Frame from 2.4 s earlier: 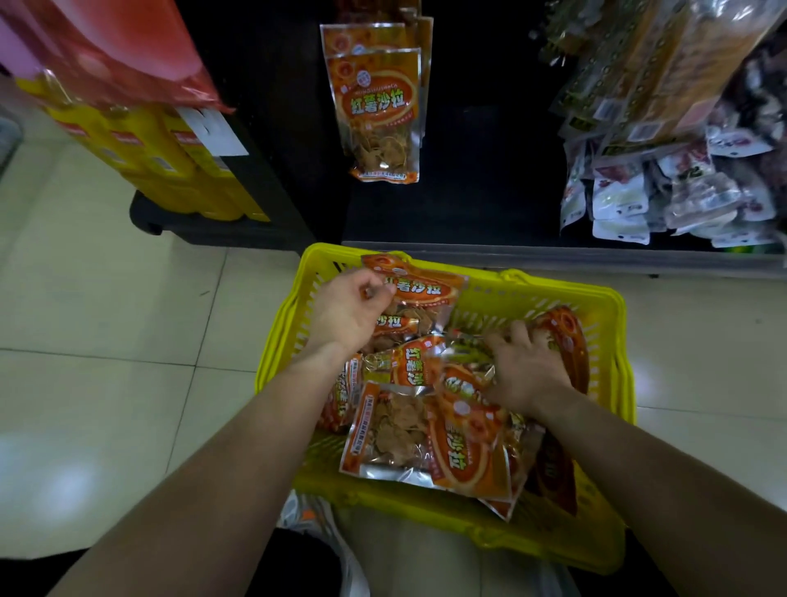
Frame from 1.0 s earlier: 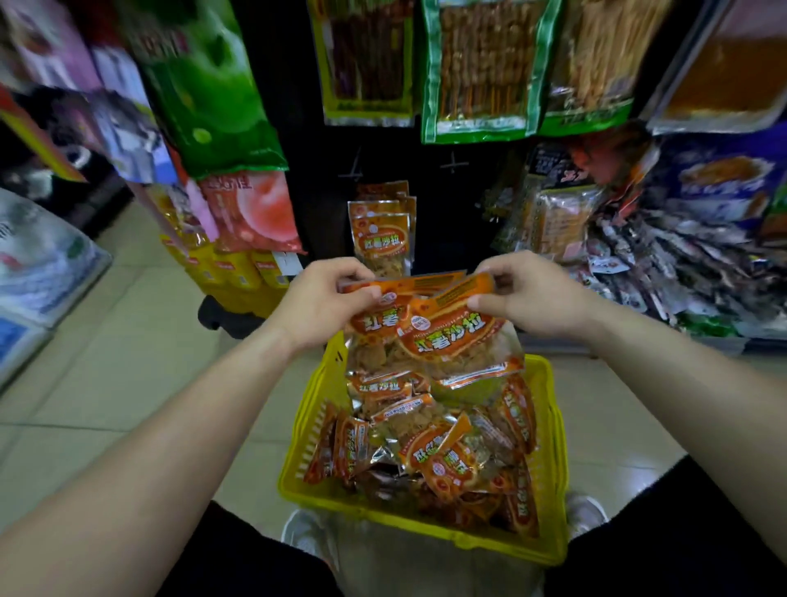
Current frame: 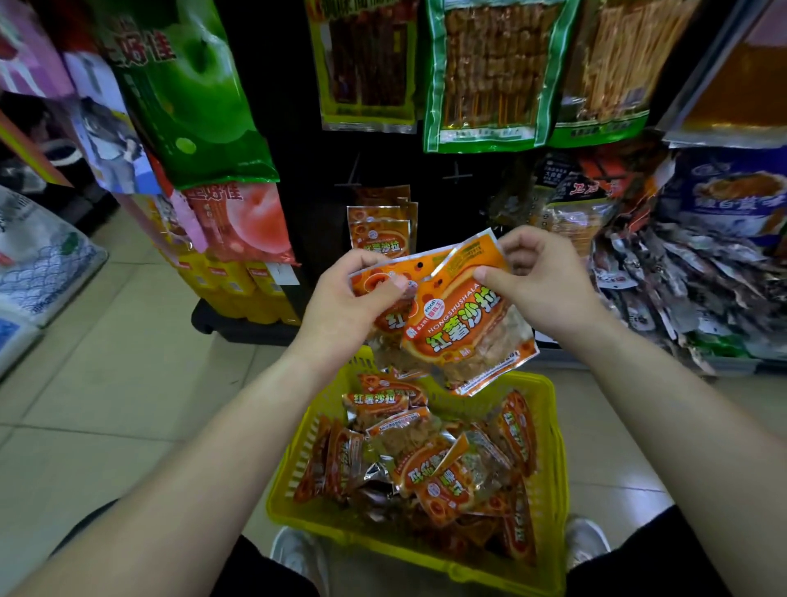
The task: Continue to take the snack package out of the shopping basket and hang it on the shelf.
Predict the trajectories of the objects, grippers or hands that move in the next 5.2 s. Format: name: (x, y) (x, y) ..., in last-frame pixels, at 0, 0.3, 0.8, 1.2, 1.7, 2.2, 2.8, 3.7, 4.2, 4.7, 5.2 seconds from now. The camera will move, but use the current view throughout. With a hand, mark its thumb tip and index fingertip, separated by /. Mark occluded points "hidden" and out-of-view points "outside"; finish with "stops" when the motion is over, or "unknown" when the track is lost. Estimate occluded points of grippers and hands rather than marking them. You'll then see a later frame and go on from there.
orange snack packet: (391, 308) (393, 300) (403, 287) hidden hidden hidden hidden hidden hidden hidden (408, 255)
orange snack packet: (467, 320) (460, 323) (459, 321) (447, 330) (424, 347) (440, 354) (421, 360) (419, 328) (390, 272) (373, 272) (376, 273)
left hand: (404, 276)/(394, 269) (415, 292)/(415, 272) (417, 310)/(399, 299) (402, 295)/(383, 292) (416, 312)/(405, 308) (411, 332)/(393, 327) (398, 299)/(402, 287) (344, 306)/(343, 291) (350, 321)/(346, 309) (384, 315)/(377, 294) (384, 310)/(376, 283)
right hand: (474, 271)/(488, 262) (468, 273)/(477, 253) (459, 279)/(466, 271) (460, 278)/(472, 274) (431, 312)/(439, 312) (439, 315)/(442, 314) (433, 312)/(436, 306) (424, 280)/(424, 280) (392, 242)/(395, 238) (374, 246)/(373, 242) (410, 304)/(399, 288)

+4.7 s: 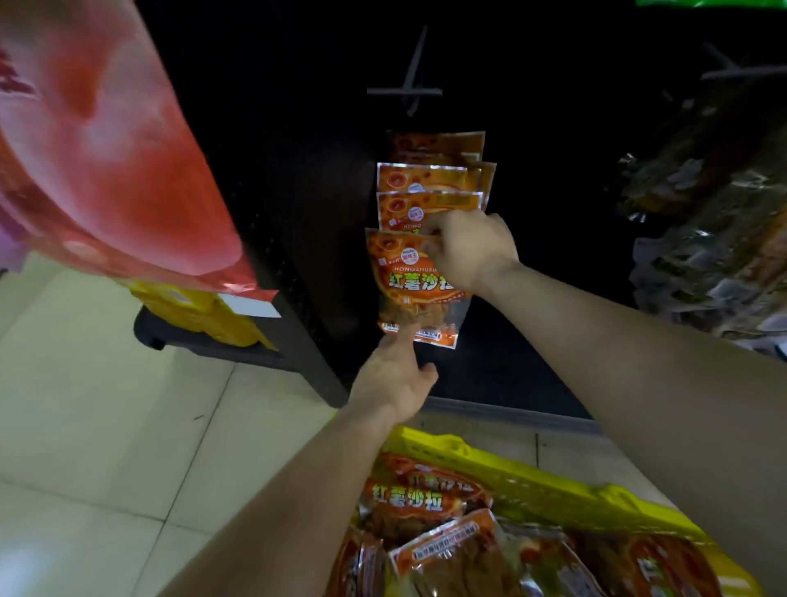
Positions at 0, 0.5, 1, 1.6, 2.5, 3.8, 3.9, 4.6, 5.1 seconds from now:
orange snack packet: (412, 507) (412, 507) (412, 507) (412, 507) (412, 507) (418, 534) (421, 532) (414, 529) outside
orange snack packet: (433, 481) (433, 481) (433, 481) (433, 481) (433, 481) (433, 481) (433, 481) (451, 501) outside
left hand: (431, 360)/(419, 318) (429, 346)/(416, 297) (427, 333)/(411, 288) (409, 458)/(402, 424) (403, 532)/(371, 476) (397, 536)/(392, 519) (398, 539)/(393, 519) (388, 544)/(385, 527) outside
right hand: (423, 237)/(420, 230) (476, 342)/(457, 310) (442, 352)/(441, 294) (566, 423)/(545, 379) (443, 542)/(452, 491) (489, 528)/(491, 477) (477, 520)/(479, 476) (510, 507)/(504, 496) outside

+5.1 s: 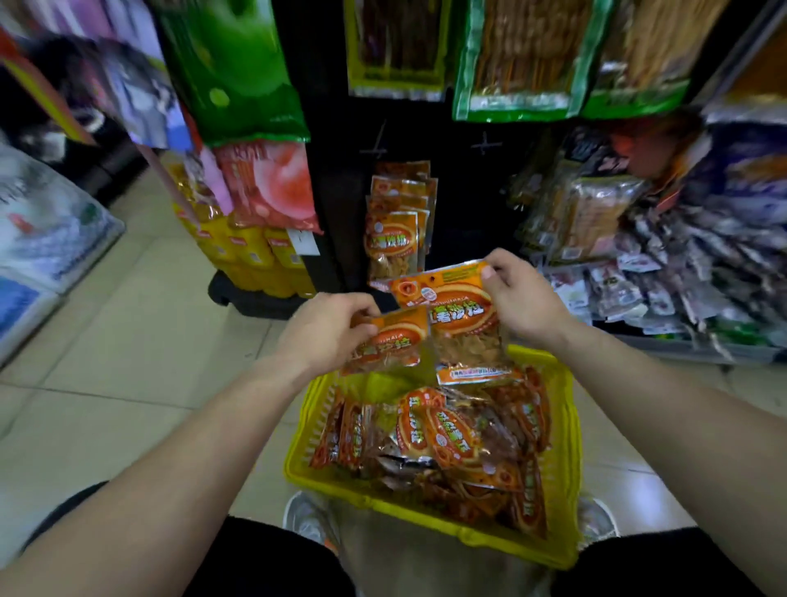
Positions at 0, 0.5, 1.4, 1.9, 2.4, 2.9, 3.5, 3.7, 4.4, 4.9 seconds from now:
orange snack packet: (387, 345) (399, 355) (436, 308) (445, 303) (435, 306) (426, 313) (433, 288) (434, 254) (385, 259) (390, 261)
orange snack packet: (457, 320) (501, 325) (485, 342) hidden hidden hidden hidden hidden hidden (387, 226)
left hand: (378, 324)/(377, 321) (388, 319)/(388, 318) (418, 263)/(404, 256) (401, 274)/(386, 266) (397, 267)/(383, 263) (402, 273)/(388, 269) (382, 293)/(372, 278) (373, 310)/(367, 296) (395, 299)/(386, 273) (395, 298)/(388, 271)
right hand: (481, 264)/(480, 276) (516, 252)/(516, 268) (455, 274)/(455, 258) (476, 266)/(473, 246) (470, 263)/(468, 244) (457, 269)/(455, 262) (446, 242)/(446, 241) (441, 217)/(441, 213) (386, 233)/(383, 226) (413, 282)/(412, 280)

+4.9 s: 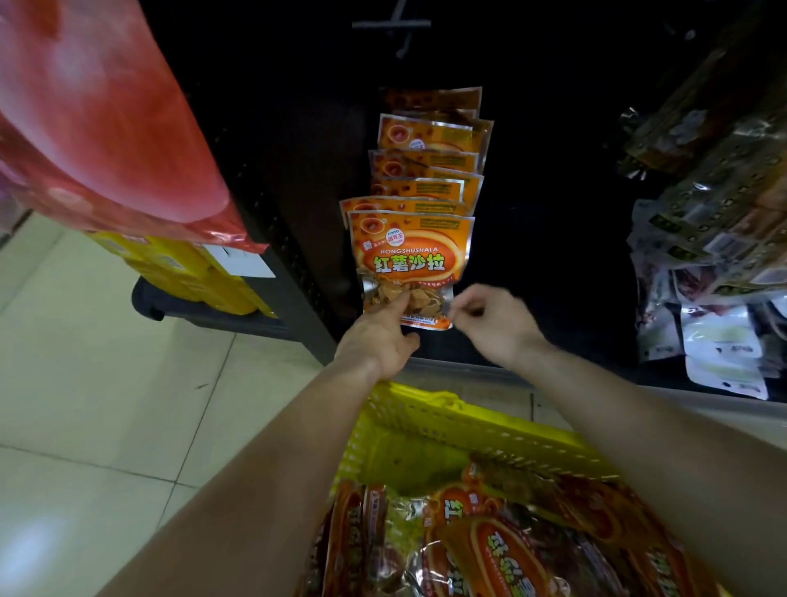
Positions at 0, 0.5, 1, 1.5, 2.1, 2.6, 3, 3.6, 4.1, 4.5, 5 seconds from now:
orange snack packet: (409, 268) (412, 274) (420, 291) stops
orange snack packet: (510, 556) (510, 556) (510, 556) (510, 556) (506, 566) (445, 528) (424, 589) (466, 573) (489, 542) (454, 500) (514, 522)
orange snack packet: hidden hidden hidden (582, 580) (571, 548) outside outside outside outside outside outside
left hand: (417, 332)/(406, 282) (423, 335)/(416, 291) (395, 427)/(372, 367) outside/(424, 536) (488, 591)/(482, 579) (433, 551)/(446, 541) outside outside outside/(523, 569) (486, 570)/outside outside
right hand: (451, 311)/(448, 304) (444, 331)/(428, 304) (532, 408)/(524, 374) outside/(562, 553) (589, 522)/(574, 513) (692, 559)/(702, 579) outside outside outside outside outside/(680, 581)

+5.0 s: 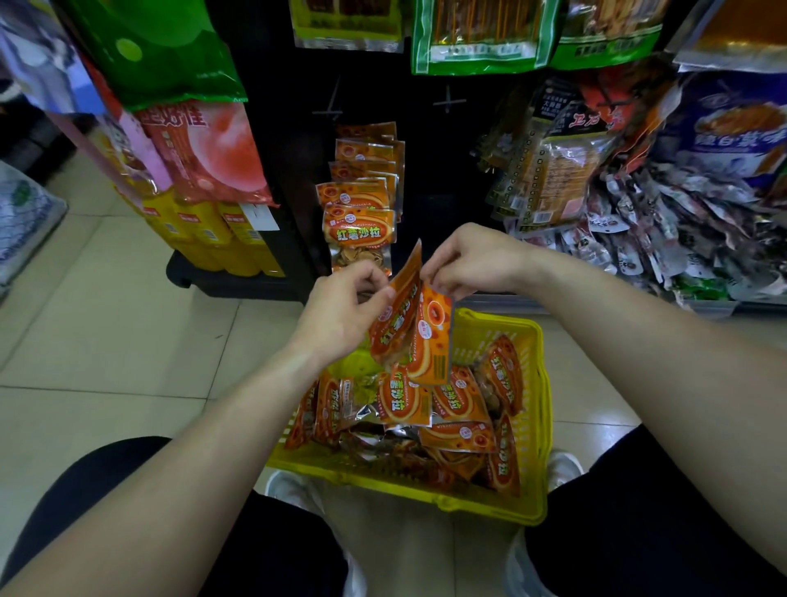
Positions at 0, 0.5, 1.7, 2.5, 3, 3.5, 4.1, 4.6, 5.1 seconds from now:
orange snack packet: (430, 332) (440, 305) (406, 314) (403, 324) (414, 327) (394, 318) (380, 239) (355, 238) (353, 245)
left hand: (393, 289)/(389, 295) (382, 270)/(386, 268) (371, 267)/(369, 266) (365, 266)/(364, 262) (376, 273)/(376, 264) (363, 271)/(364, 269) (313, 296)/(310, 288) (360, 268)/(362, 263) (360, 270)/(361, 257)
right hand: (434, 280)/(422, 284) (413, 262)/(449, 270) (406, 267)/(430, 244) (417, 269)/(418, 261) (404, 268)/(406, 268) (395, 274)/(398, 274) (373, 197)/(374, 194) (354, 205)/(354, 203) (349, 213)/(348, 214)

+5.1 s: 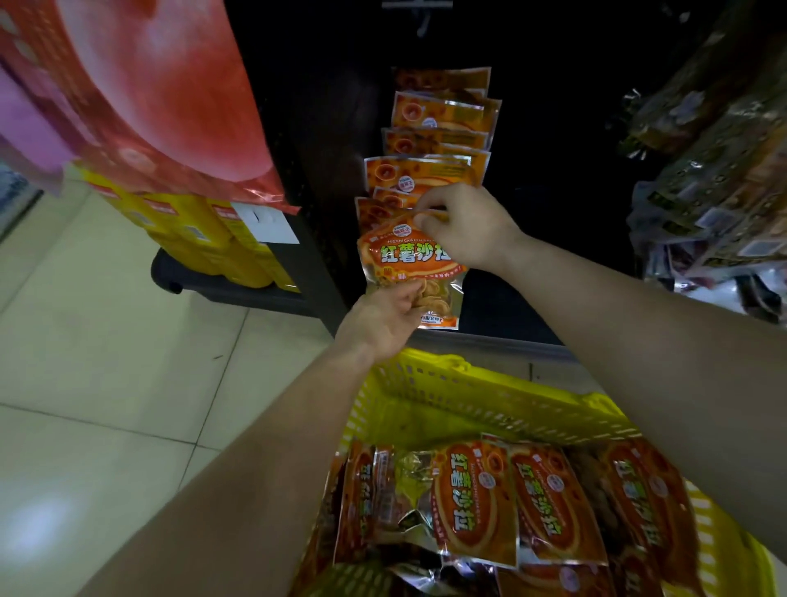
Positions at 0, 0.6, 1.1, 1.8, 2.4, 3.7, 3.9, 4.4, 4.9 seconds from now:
orange snack packet: (413, 267) (415, 269) (415, 288) (416, 298) (416, 298) (416, 298) (416, 298) (416, 298) hidden
orange snack packet: (453, 501) (453, 501) (453, 501) (453, 501) (461, 492) (431, 441) (424, 440) (417, 421) (488, 483)
orange snack packet: (550, 502) (550, 502) (550, 502) (550, 502) (550, 502) (506, 475) (503, 477) (503, 496) outside
left hand: (422, 308)/(423, 283) (403, 309)/(405, 273) (399, 318)/(408, 300) (418, 469)/(411, 423) (469, 539)/(451, 470) (431, 440)/(428, 442) (425, 440)/(423, 442) (401, 421)/(402, 415) (459, 577)/(468, 524)
right hand: (414, 215)/(410, 217) (450, 231)/(442, 216) (445, 255)/(451, 208) (570, 440)/(569, 387) (507, 526)/(499, 484) (551, 513)/(558, 494) (564, 501)/(563, 503) (573, 508)/(558, 479) outside

